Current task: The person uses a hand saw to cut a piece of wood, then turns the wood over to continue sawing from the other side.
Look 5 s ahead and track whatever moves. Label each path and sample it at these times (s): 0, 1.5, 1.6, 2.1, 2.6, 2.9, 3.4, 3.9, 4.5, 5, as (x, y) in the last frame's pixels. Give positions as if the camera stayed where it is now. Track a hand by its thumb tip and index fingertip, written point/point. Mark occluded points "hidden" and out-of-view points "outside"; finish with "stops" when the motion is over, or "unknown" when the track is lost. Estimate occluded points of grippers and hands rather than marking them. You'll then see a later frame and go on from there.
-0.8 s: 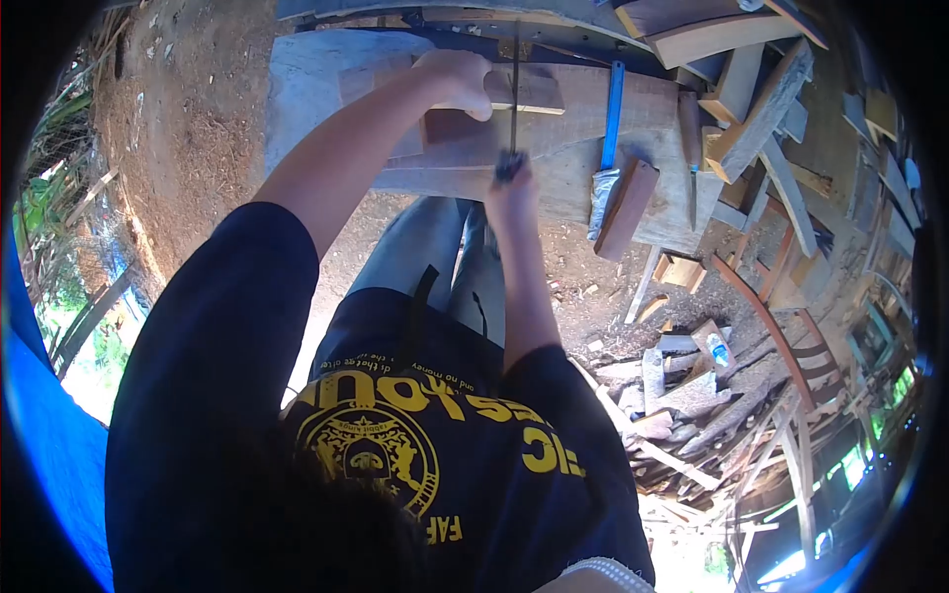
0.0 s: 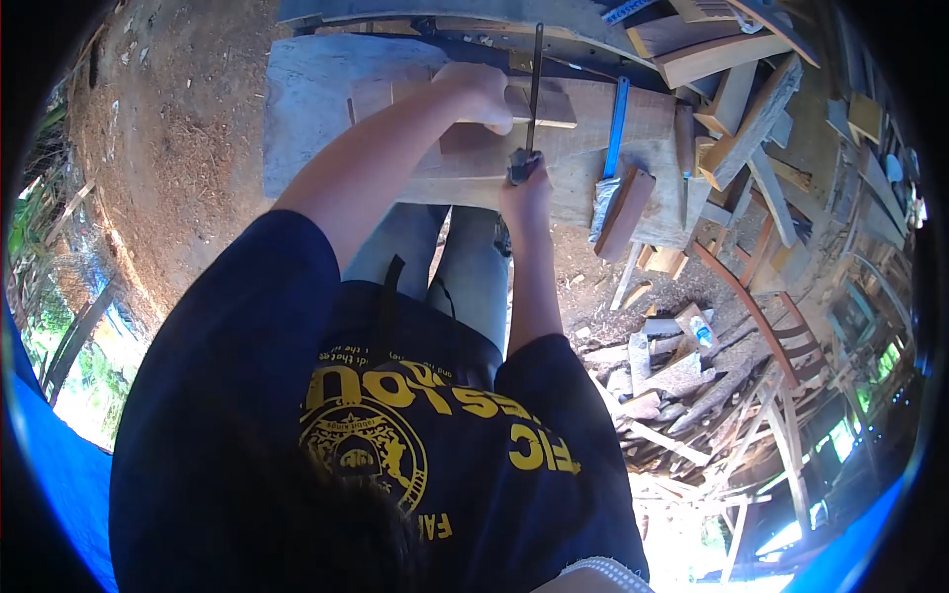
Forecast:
hand saw with dark handle: (529, 139) (528, 196) (528, 146) (528, 162) (538, 212) (531, 173) (535, 205) (533, 173) (530, 191) (531, 214)
right hand: (513, 173)/(522, 158) (510, 232)/(526, 216) (517, 196)/(530, 183) (519, 207)/(531, 195) (527, 252)/(537, 243) (523, 221)/(534, 213) (522, 229)/(533, 222) (524, 205)/(538, 197) (518, 233)/(530, 218) (519, 243)/(532, 230)

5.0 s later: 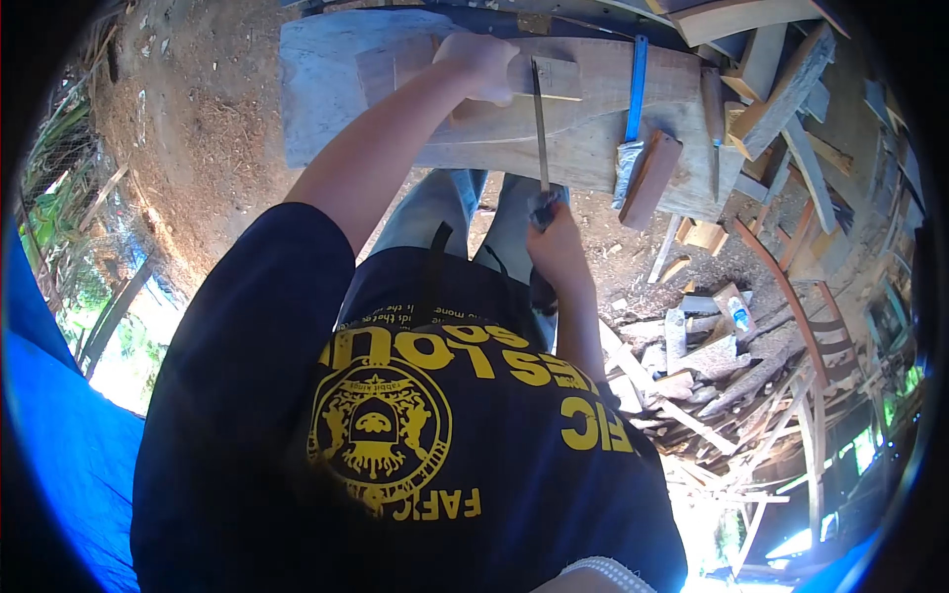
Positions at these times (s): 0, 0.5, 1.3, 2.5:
hand saw with dark handle: (544, 178) (540, 124) stops
right hand: (531, 207)/(546, 194) (527, 159)/(546, 149) (523, 162)/(538, 151) (516, 161)/(533, 146)

